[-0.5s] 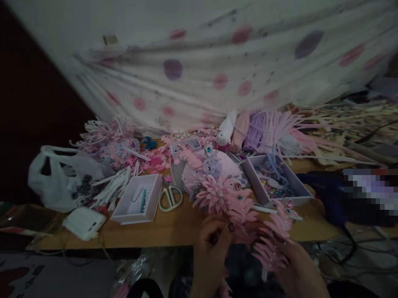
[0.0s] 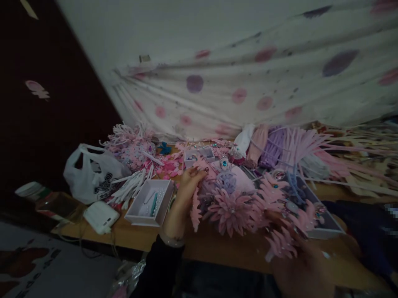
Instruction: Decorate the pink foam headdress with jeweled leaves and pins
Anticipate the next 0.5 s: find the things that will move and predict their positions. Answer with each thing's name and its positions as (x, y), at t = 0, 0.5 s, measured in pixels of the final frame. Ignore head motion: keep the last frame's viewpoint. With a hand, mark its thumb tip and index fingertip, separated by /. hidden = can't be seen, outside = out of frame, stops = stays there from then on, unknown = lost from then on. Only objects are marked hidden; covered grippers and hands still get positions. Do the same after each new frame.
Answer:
pink leaf strip with large jewels: (267, 200) (260, 190)
pink jeweled leaf strip: (294, 232) (281, 217)
right hand: (287, 229)/(281, 219) (274, 212)/(265, 203)

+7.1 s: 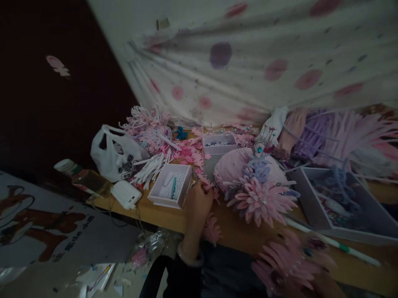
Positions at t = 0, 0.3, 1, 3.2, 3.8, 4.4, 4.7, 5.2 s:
pink leaf strip with large jewels: hidden hidden hidden (278, 263) (319, 260) (307, 255) (304, 250) (315, 291)
pink jeweled leaf strip: hidden hidden hidden outside (347, 213) stops
pink leaf strip with small jewels: (210, 214) (191, 200) (179, 209) (203, 165) stops
left hand: (209, 187)/(209, 186) (185, 184)/(183, 179) (167, 190)/(165, 186) (257, 224)/(250, 219) (325, 237)/(310, 223) (318, 257)/(331, 238) (313, 247)/(309, 233) (327, 251)/(309, 234)

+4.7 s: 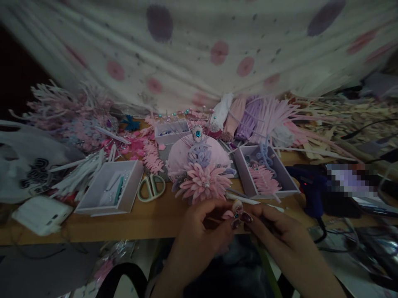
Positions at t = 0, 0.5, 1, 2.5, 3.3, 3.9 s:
pink leaf strip with large jewels: (233, 221) (232, 260) (240, 266) (235, 248) (238, 240) (240, 227)
left hand: (238, 217)/(237, 205) (240, 222)/(232, 207) (243, 223)/(235, 208) (247, 242)/(228, 210) (233, 214)/(225, 203) (232, 211)/(220, 201)
right hand: (244, 213)/(240, 222) (251, 223)/(244, 224) (261, 230)/(252, 226) (251, 230)/(249, 234) (257, 227)/(248, 222) (254, 233)/(246, 230)

